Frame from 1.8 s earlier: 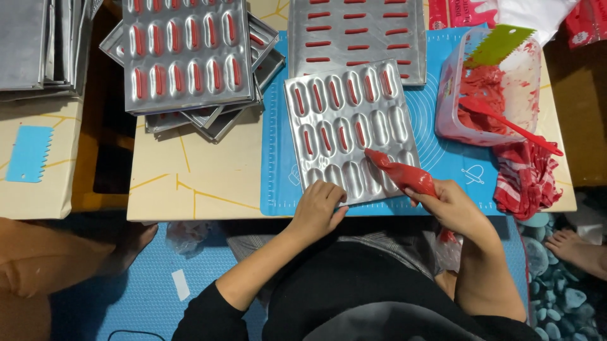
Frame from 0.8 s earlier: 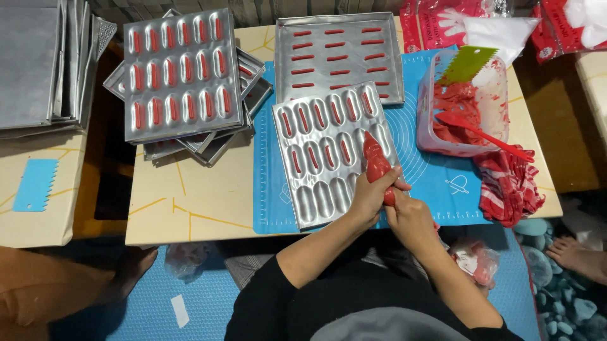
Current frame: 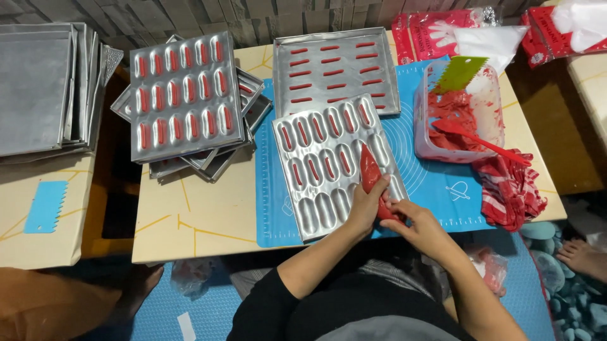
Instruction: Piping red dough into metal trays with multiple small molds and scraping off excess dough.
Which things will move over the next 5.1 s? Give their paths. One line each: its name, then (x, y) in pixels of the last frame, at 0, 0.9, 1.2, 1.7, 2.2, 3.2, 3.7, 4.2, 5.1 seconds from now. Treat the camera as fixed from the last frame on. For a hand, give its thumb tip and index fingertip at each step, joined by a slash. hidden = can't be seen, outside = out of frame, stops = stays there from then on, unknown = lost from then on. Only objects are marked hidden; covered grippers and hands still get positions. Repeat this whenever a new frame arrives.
piping bag of red dough: (373, 178) (387, 175) (385, 172) (382, 172) (381, 170) (380, 171) (381, 174) (376, 170) (376, 168)
left hand: (388, 173)/(387, 193) (393, 168)/(402, 173) (392, 170)/(400, 169) (388, 164)/(395, 168) (387, 163)/(395, 168) (387, 164)/(396, 165) (389, 166)/(389, 162) (375, 143)/(380, 156) (365, 140)/(375, 151)
right hand: (381, 223)/(387, 214) (410, 182)/(415, 191) (411, 180)/(417, 190) (407, 176)/(417, 197) (408, 176)/(418, 197) (407, 177)/(416, 199) (387, 203)/(395, 193) (375, 190)/(382, 181) (376, 182)/(381, 174)

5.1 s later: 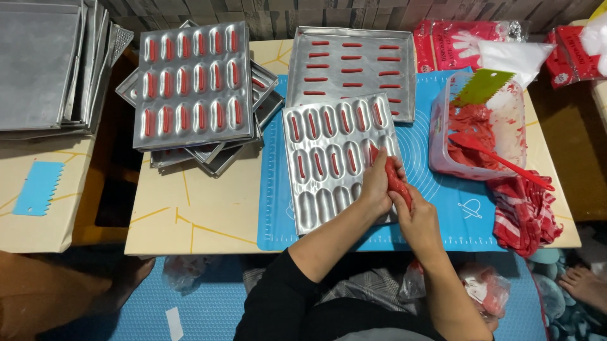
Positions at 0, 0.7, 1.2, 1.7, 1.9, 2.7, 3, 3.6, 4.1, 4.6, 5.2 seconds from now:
piping bag of red dough: (393, 178) (393, 178) (393, 180) (395, 180) (396, 181) (396, 186) (396, 188) (399, 194) (400, 195) (402, 196) (412, 191)
left hand: (383, 147)/(393, 159) (383, 149)/(390, 162) (384, 152)/(391, 164) (385, 153)/(392, 164) (385, 154)/(392, 165) (386, 157)/(391, 171) (388, 159)/(391, 174) (389, 166)/(390, 179) (389, 166)/(390, 180) (390, 168)/(388, 179) (356, 216)/(361, 209)
right hand: (392, 193)/(397, 185) (389, 192)/(394, 184) (389, 192)/(395, 186) (391, 195)/(396, 187) (390, 196)/(396, 189) (393, 200)/(397, 194) (394, 202)/(397, 196) (397, 208)/(398, 204) (397, 210)/(399, 207) (398, 209)/(402, 208) (413, 193)/(425, 212)

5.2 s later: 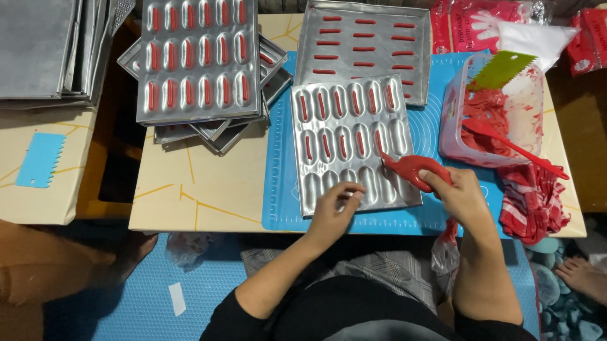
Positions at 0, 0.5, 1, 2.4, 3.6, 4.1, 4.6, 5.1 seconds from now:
piping bag of red dough: (418, 171) (426, 163) (443, 161) (425, 160) (424, 162) (425, 168) (425, 175) (426, 180)
left hand: (361, 195)/(365, 189) (347, 217)/(347, 203) (376, 211)/(377, 203) (408, 130)/(419, 141) (409, 135)/(420, 143) (411, 140)/(420, 150) (409, 148)/(419, 157) (409, 153)/(420, 164)
right hand: (419, 174)/(430, 193) (436, 157)/(447, 172) (455, 165)/(455, 175) (424, 174)/(425, 168) (421, 176)/(422, 170) (424, 184)/(423, 177) (425, 190)/(423, 187) (425, 196)/(424, 190)

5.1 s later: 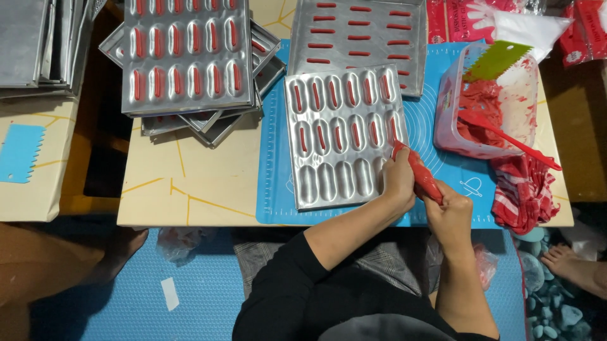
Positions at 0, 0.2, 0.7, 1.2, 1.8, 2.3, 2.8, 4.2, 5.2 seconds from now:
piping bag of red dough: (422, 174) (423, 176) (432, 169) (452, 166) (378, 182) (274, 184) (270, 187) (247, 181) (258, 177)
metal tray with oval molds: (350, 137) (350, 137) (350, 137) (350, 137) (350, 137) (350, 137) (352, 142) (359, 164) (353, 159)
left hand: (406, 147)/(417, 158) (406, 148)/(416, 158) (397, 152)/(419, 161) (380, 180)/(395, 184) (399, 198)/(385, 181) (287, 189)/(281, 176) (279, 188)/(278, 177) (253, 176)/(252, 160) (269, 178)/(265, 161)
right hand: (421, 191)/(421, 185) (420, 191)/(423, 185) (432, 174)/(440, 190) (464, 168)/(459, 167) (372, 218)/(383, 205) (416, 147)/(413, 135) (408, 130)/(402, 123) (321, 224)/(310, 207) (442, 170)/(442, 157)

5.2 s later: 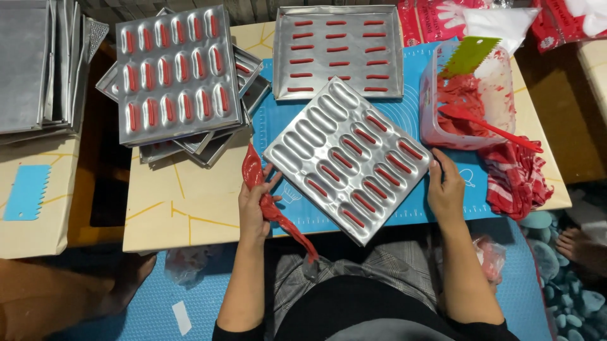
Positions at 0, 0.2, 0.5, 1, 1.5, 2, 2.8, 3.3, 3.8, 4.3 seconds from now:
piping bag of red dough: (257, 186) (263, 170) (258, 171) stops
red spatula: (487, 126) (487, 126) (487, 126) (487, 126) (492, 117) (524, 97) (385, 120) (384, 120) (389, 119) (398, 136)
left hand: (267, 185)/(263, 170) (272, 166)/(268, 152) (260, 164)/(262, 154) (259, 162)/(261, 151) (260, 164)/(264, 150) stops
right hand: (434, 163)/(433, 151) (433, 165)/(432, 155) (441, 167)/(441, 158) (453, 168)/(456, 161) (516, 135)/(535, 123) (600, 115)/(575, 98) (404, 113)/(405, 105) (401, 114)/(402, 105) (412, 111)/(411, 104) (418, 131)/(422, 120)

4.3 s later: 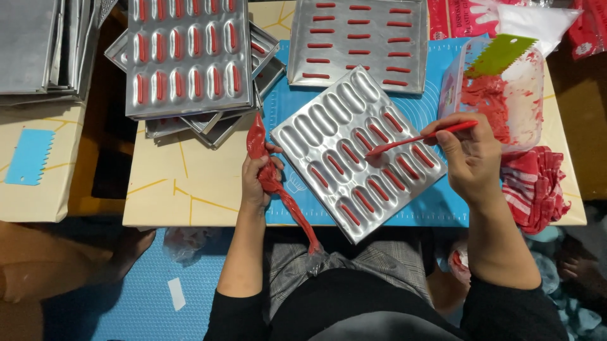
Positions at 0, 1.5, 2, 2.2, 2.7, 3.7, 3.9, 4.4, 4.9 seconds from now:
piping bag of red dough: (263, 160) (325, 159) (339, 171) (333, 171) (380, 172) (352, 161) (345, 158) (350, 168) (346, 171)
red spatula: (417, 138) (519, 137) stops
left hand: (264, 158)/(271, 145) (342, 159)/(337, 138) (349, 155)/(353, 164) (332, 146)/(345, 166) (416, 215)/(417, 198) (376, 146)/(371, 175) (362, 139)/(356, 157) (350, 148)/(352, 148) (356, 155)/(349, 157)
right hand: (439, 134)/(444, 123) (371, 218)/(353, 198) (367, 205)/(373, 222) (359, 209)/(367, 226) (401, 208)/(386, 205) (387, 212)/(400, 238) (385, 211)/(399, 237) (417, 250)/(421, 236) (369, 206)/(373, 181)

